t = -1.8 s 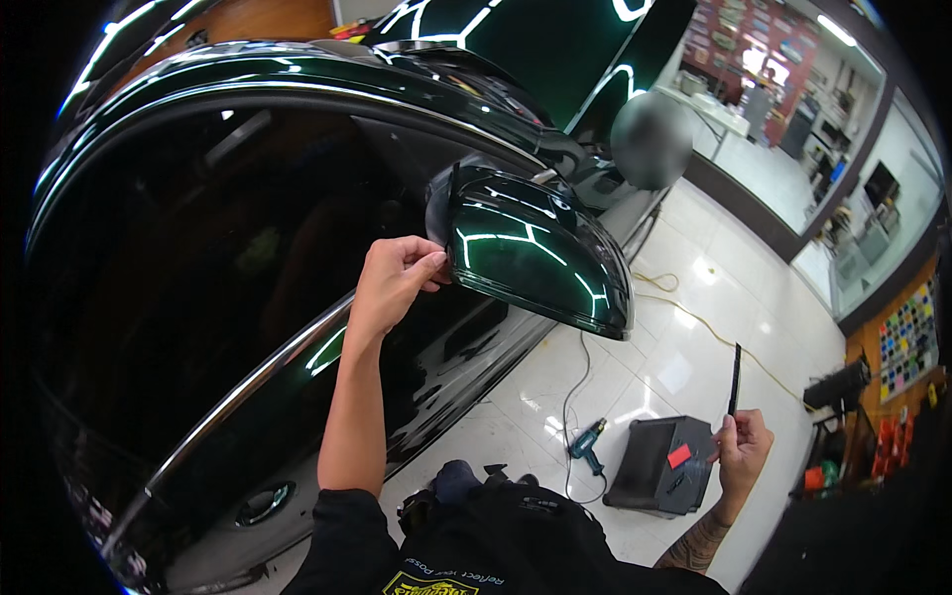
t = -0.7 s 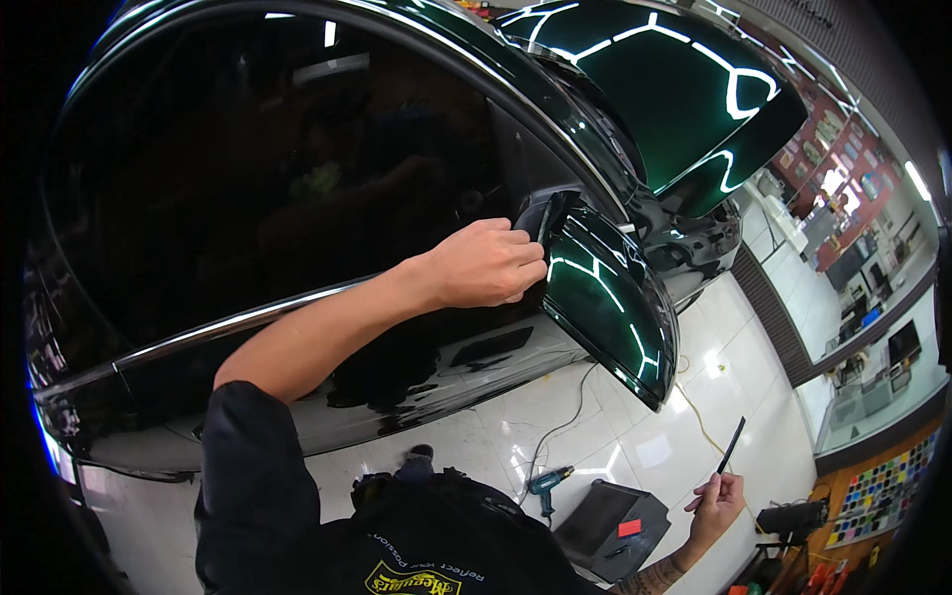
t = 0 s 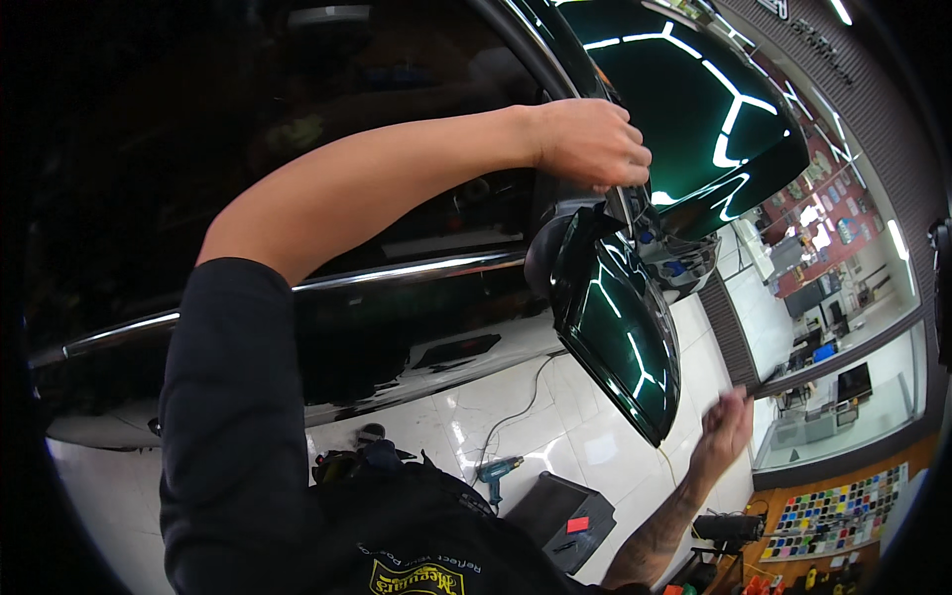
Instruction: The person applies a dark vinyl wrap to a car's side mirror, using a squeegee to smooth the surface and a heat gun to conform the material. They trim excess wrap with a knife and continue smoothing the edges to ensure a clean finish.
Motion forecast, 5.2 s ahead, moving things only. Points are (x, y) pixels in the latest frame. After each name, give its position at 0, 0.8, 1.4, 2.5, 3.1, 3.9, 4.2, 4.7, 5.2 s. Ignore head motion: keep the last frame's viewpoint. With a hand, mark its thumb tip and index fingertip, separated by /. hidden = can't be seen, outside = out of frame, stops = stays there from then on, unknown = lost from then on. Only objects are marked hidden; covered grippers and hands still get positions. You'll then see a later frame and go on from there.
slim utility knife: (762, 382) (628, 173) (616, 199) (854, 381) (593, 567) (575, 578) (550, 591) (533, 563) (581, 535)
jagged dark vinyl offcut: hidden (581, 221) (585, 204) (832, 357) (583, 559) (553, 578) (534, 591) (519, 567) (569, 537)
left hand: (606, 182)/(623, 170) (507, 220)/(511, 222) (556, 300)/(577, 238) (554, 297)/(566, 237) (548, 260)/(558, 223) (566, 258)/(574, 231) (566, 248)/(579, 232) (558, 191)/(584, 181) (556, 201)/(556, 204)
right hand: (741, 395)/(720, 406) (591, 206)/(616, 196) (596, 212)/(619, 222) (845, 371)/(841, 363) (584, 558)/(572, 572) (563, 572)/(563, 589) (533, 591)/outside (511, 569)/(518, 580) (557, 545)/(566, 548)

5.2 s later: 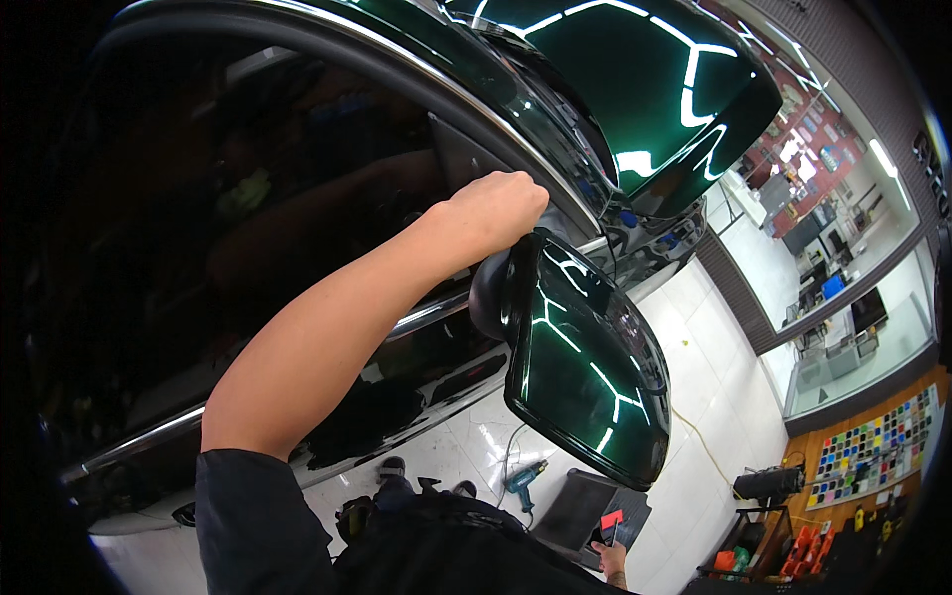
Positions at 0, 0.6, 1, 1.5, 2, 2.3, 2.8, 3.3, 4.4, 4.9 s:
slim utility knife: (614, 533) (608, 563) outside outside outside (790, 436) (592, 210) (547, 218) stops
jagged dark vinyl offcut: (602, 537) (590, 576) outside outside hidden hidden hidden hidden hidden hidden
left hand: (506, 222)/(508, 224) (524, 224)/(528, 226) (515, 235)/(515, 230) (503, 232)/(516, 229) (522, 239)/(523, 241) (492, 260)/(496, 258) (498, 262)/(502, 251) (499, 273)/(506, 257) (502, 269)/(501, 260) (501, 265)/(500, 257)
right hand: (591, 547)/(601, 547) (579, 577)/(590, 573) outside outside outside (770, 460)/(772, 447) (615, 200)/(620, 186) (560, 200)/(555, 196) (569, 177)/(532, 197) (576, 173)/(545, 187)

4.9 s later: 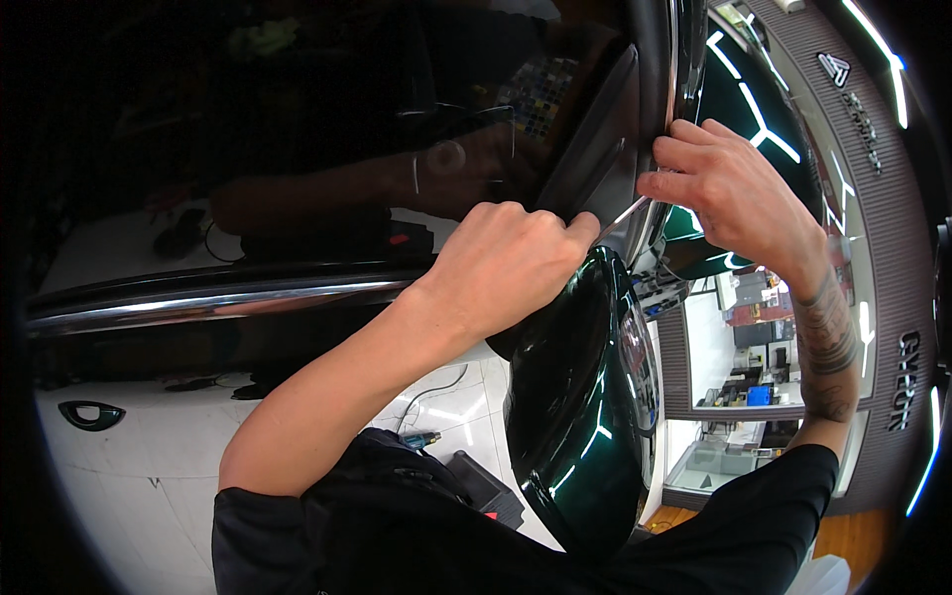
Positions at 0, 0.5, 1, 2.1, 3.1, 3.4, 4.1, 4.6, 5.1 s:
slim utility knife: (626, 213) (629, 218) (632, 216) (675, 287) (721, 299) (731, 302) (744, 373) (739, 347) hidden
left hand: (552, 242)/(556, 232) (551, 242)/(553, 236) (559, 238)/(554, 235) (565, 229)/(566, 219) (489, 327)/(474, 323) (512, 350)/(544, 325) (547, 308)/(565, 253) (563, 277)/(587, 239) (283, 469)/(270, 449)
right hand: (688, 192)/(652, 185) (688, 193)/(658, 190) (695, 196)/(663, 188) (666, 278)/(642, 263) (661, 266)/(626, 232) (701, 305)/(689, 272) (715, 366)/(712, 336) (708, 342)/(708, 315) (802, 385)/(788, 356)

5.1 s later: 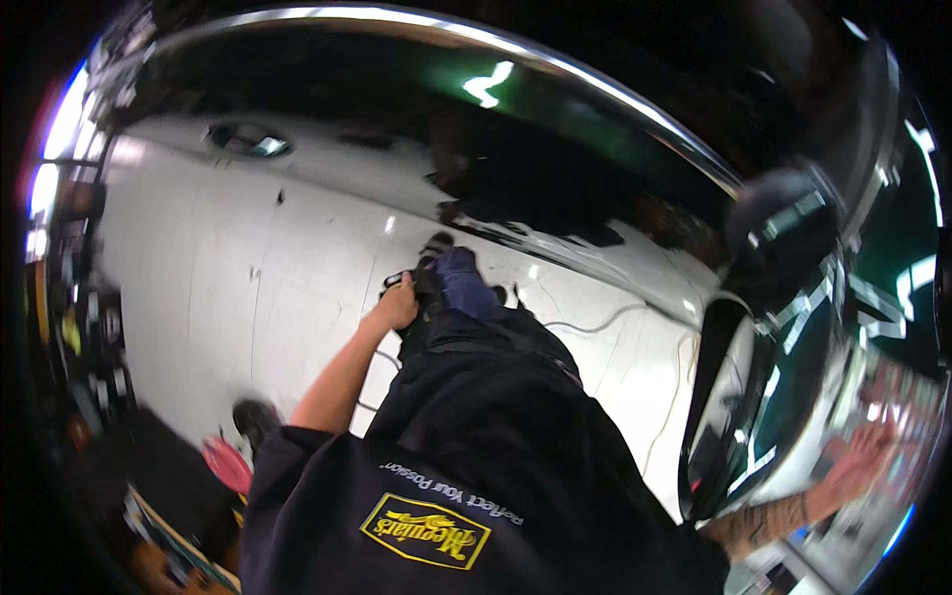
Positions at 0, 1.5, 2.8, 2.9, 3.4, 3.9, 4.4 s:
slim utility knife: hidden (544, 449) outside outside outside outside outside
red squeegee with blue edge: hidden (520, 440) (718, 155) (716, 154) (702, 126) (744, 135) (667, 113)
left hand: (413, 297)/(411, 277) (418, 354)/(413, 345) (730, 135)/(704, 121) (734, 134)/(710, 118) (726, 103)/(707, 91) (750, 118)/(724, 106) (676, 37)/(724, 82)
right hand: (885, 453)/(888, 419) (536, 449)/(534, 447) (698, 559)/(708, 528) (699, 561)/(710, 528) (713, 542)/(714, 518) (715, 532)/(713, 510) (722, 516)/(713, 497)

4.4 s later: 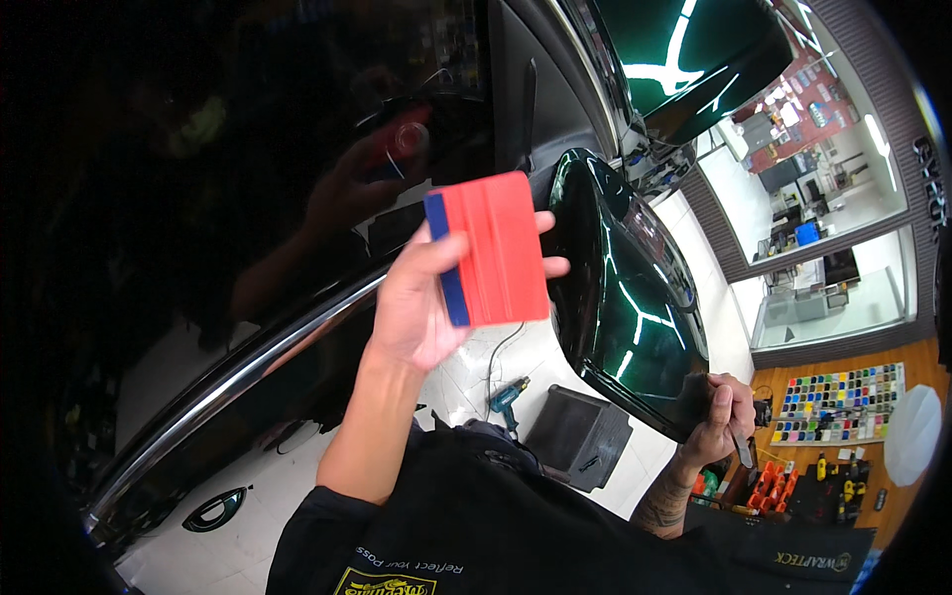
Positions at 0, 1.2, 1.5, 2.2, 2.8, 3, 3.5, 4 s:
slim utility knife: (742, 451) (739, 456) (731, 441) (747, 428) (737, 314) (732, 287) (652, 391) (517, 470)
red squeegee with blue edge: (488, 250) (550, 146) (528, 171) (545, 290) (477, 412) (427, 439) (410, 487) (386, 488)
dark green wrapped side mirror: (629, 295) (629, 295) (629, 295) (630, 294) (640, 280) (637, 276) (570, 341) (567, 359)
left hand: (465, 224)/(505, 189) (553, 164)/(518, 153) (538, 163)/(508, 152) (517, 304)/(520, 294) (482, 409)/(485, 393) (433, 422)/(446, 400) (390, 476)/(416, 428) (389, 504)/(396, 488)
right hand: (725, 388)/(712, 380) (725, 395)/(713, 383) (722, 388)/(711, 378) (725, 380)/(713, 370) (714, 303)/(705, 294) (709, 297)/(695, 293) (594, 394)/(575, 395) (502, 476)/(494, 470)

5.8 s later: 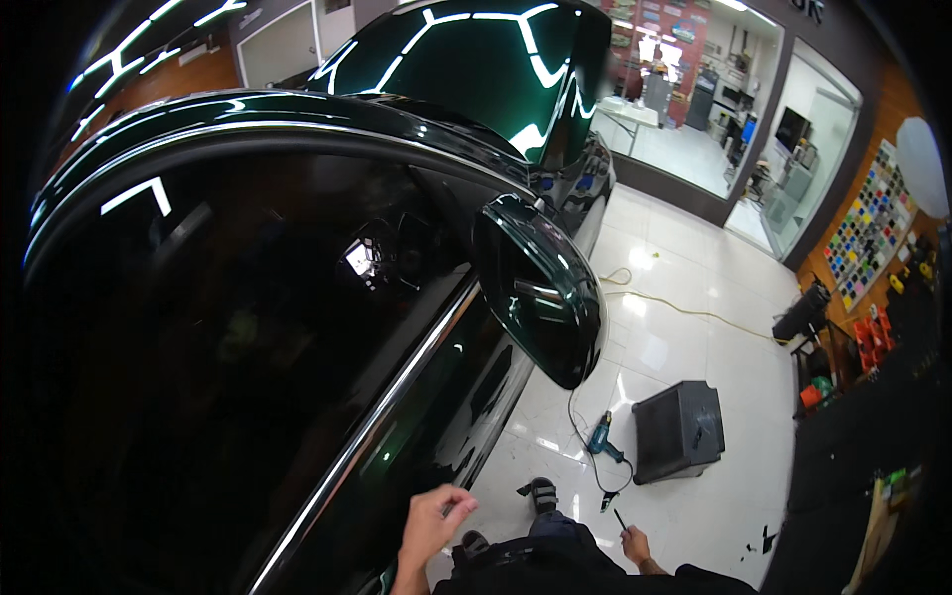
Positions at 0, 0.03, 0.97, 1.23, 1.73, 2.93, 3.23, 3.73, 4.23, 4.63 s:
slim utility knife: (620, 521) (621, 522) (653, 453) (648, 478) (657, 560) (665, 571) (669, 541) (554, 483) (606, 532) hidden
left hand: (475, 508)/(470, 500) (470, 494)/(465, 487) (475, 274)/(505, 240) (519, 303)/(550, 283) (488, 232)/(483, 219) (483, 288)/(502, 294) (498, 292)/(501, 296) (560, 496)/(563, 500) outside (683, 456)/(697, 435)
right hand: (623, 529)/(623, 534) (626, 528)/(625, 533) (653, 463)/(656, 466) (647, 490)/(646, 494) (651, 571)/(650, 574) (660, 583)/(657, 587) (666, 558)/(659, 557) (578, 513)/(579, 500) (648, 561)/(622, 541) (754, 567)/(734, 562)

